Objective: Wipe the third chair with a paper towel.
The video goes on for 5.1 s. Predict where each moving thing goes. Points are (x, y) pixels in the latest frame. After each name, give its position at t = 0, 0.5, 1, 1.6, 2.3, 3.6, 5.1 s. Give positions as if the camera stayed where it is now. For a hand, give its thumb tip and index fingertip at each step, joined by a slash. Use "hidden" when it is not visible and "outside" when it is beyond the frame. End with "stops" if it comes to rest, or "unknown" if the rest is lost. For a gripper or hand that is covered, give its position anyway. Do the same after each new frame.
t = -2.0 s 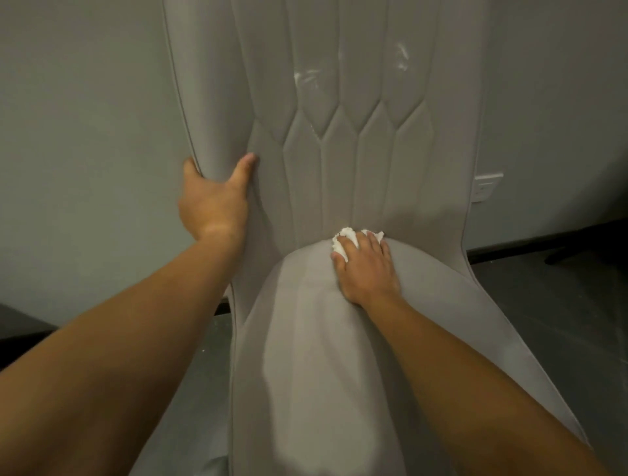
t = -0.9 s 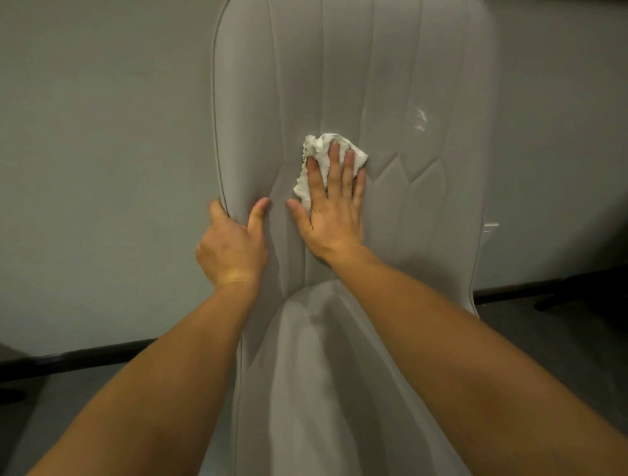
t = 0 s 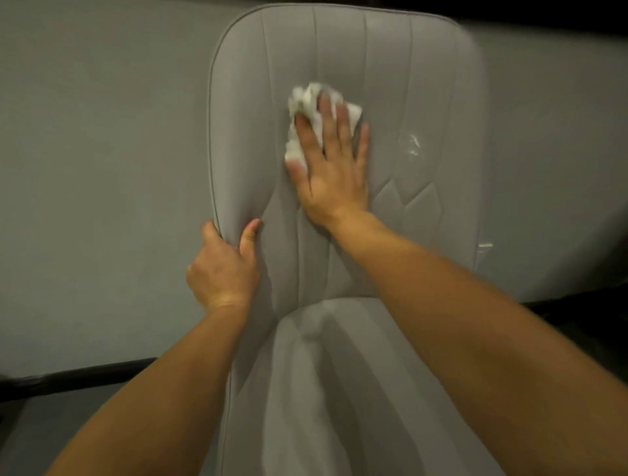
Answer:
white paper towel: (320, 124) (369, 195) (395, 179) (395, 109) (320, 138) (324, 277) (541, 361)
left hand: (254, 218)/(216, 230) (252, 221)/(215, 238) (252, 218)/(215, 230) (252, 219)/(215, 235) (252, 218)/(213, 230) (250, 219)/(210, 227) outside/(315, 396)
right hand: (293, 158)/(304, 114) (345, 223)/(360, 182) (361, 211)/(381, 167) (352, 142)/(387, 102) (294, 168)/(305, 129) (330, 300)/(315, 282) (597, 442)/(515, 348)

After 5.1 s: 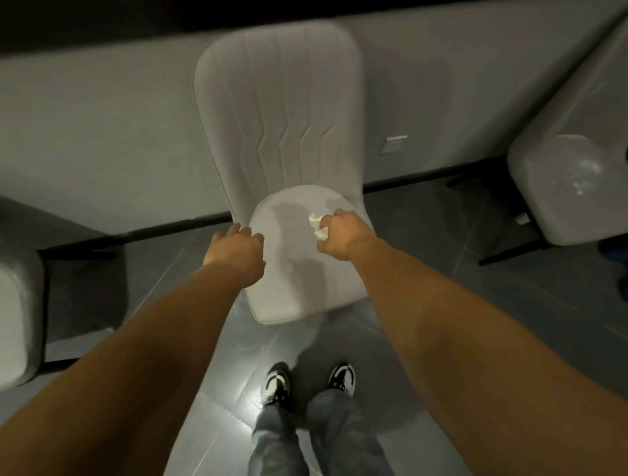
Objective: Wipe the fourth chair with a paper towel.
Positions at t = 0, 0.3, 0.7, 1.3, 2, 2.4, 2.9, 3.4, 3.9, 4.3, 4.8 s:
white paper towel: (321, 226) (369, 222) (568, 271) outside outside outside outside outside outside (588, 162) (557, 155)
left hand: (262, 259)/(256, 237) (283, 245)/(281, 212) (424, 268)/(430, 229) outside outside outside outside outside outside/(603, 165) (589, 162)/(559, 152) (565, 138)/(537, 132)
right hand: (319, 243)/(322, 221) (367, 248)/(368, 216) (565, 299)/(557, 267) outside outside outside outside outside outside (588, 174)/(577, 157) (555, 166)/(547, 149)

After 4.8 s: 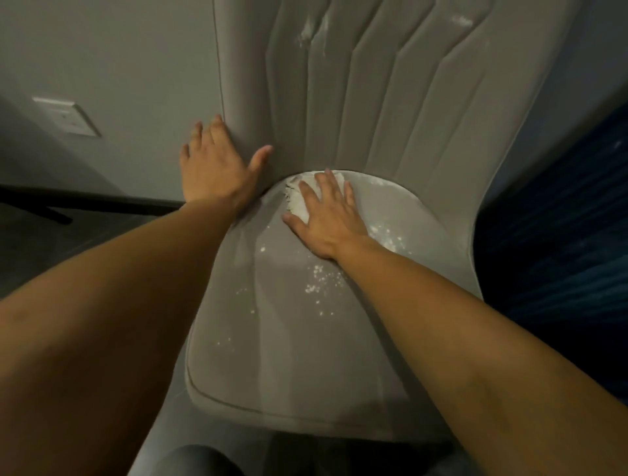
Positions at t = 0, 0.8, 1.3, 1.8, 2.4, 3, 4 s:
white paper towel: (310, 196) (367, 184) (365, 179) (266, 209) (281, 250) (356, 210) (271, 263)
left hand: (266, 144)/(214, 119) (252, 138)/(218, 137) (249, 137)/(216, 131) (247, 135)/(219, 131) (243, 135)/(218, 132) (258, 145)/(233, 146) (262, 142)/(236, 135)
right hand: (288, 213)/(302, 181) (348, 190)/(365, 174) (320, 171)/(366, 170) (234, 227)/(248, 203) (249, 277)/(266, 236) (336, 225)/(345, 201) (229, 298)/(244, 250)

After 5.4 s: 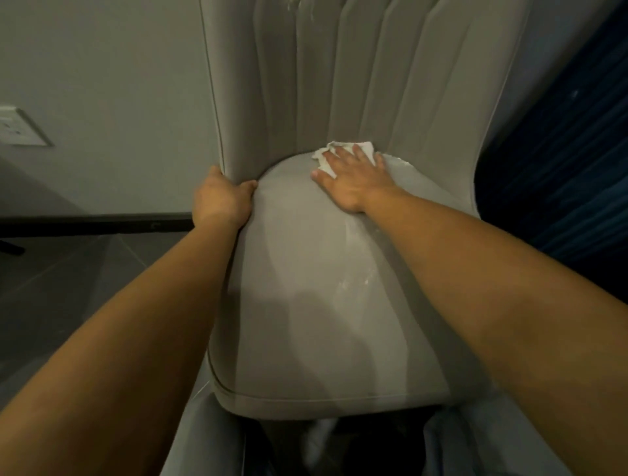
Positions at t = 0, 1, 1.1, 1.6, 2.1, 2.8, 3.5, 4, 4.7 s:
white paper towel: (342, 158) (371, 183) (409, 186) (359, 293) (420, 249) (380, 161) (485, 250) (469, 207) (407, 173)
left hand: (253, 180)/(229, 178) (251, 180)/(225, 180) (252, 180)/(225, 181) (255, 181)/(223, 187) (250, 185)/(203, 159) (332, 229)/(305, 192) (334, 234)/(296, 195) stops
right hand: (313, 172)/(326, 151) (356, 200)/(353, 180) (389, 198)/(391, 180) (342, 342)/(331, 284) (382, 276)/(402, 232) (354, 178)/(367, 150) (440, 260)/(472, 229) (432, 217)/(456, 189) (374, 190)/(398, 157)

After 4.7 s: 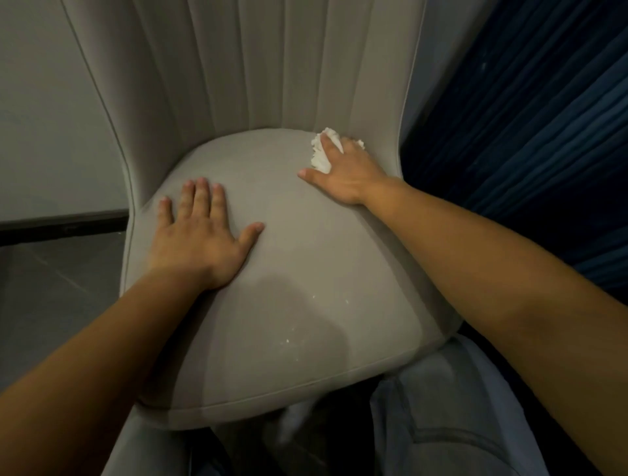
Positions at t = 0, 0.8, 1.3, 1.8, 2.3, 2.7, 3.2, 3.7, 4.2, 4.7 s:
white paper towel: (334, 152) (370, 193) (319, 161) (259, 358) (342, 213) (227, 185) (142, 302) (260, 370) (207, 210) (225, 150)
left hand: (257, 219)/(215, 181) (257, 223)/(215, 184) (252, 219)/(216, 182) (226, 214)/(220, 183) (66, 75)/outside (113, 60)/(88, 48) (126, 60)/(83, 52) (127, 62)/(80, 46) (124, 67)/(83, 54) (162, 170)/(138, 185)
right hand: (301, 172)/(324, 136) (335, 212)/(361, 175) (303, 186)/(309, 154) (247, 449)/(232, 355) (300, 232)/(325, 197) (178, 213)/(209, 168) (114, 381)/(107, 304) (268, 443)/(223, 394) (185, 240)/(180, 200) (192, 161)/(206, 140)

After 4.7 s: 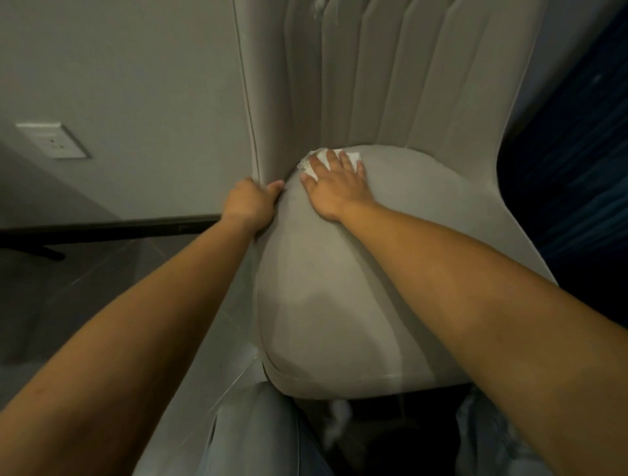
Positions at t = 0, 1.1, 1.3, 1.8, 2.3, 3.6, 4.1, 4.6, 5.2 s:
white paper towel: (329, 164) outside outside outside outside (313, 36) outside (397, 48) (434, 20)
left hand: (279, 181)/(256, 192) (280, 50)/(245, 71) (284, 90)/(253, 104) (284, 97)/(255, 123) outside outside outside outside outside
right hand: (303, 174)/(311, 156) (347, 7)/outside outside outside outside (290, 67)/(295, 18) outside (366, 85)/(387, 27) (383, 61)/(430, 1)

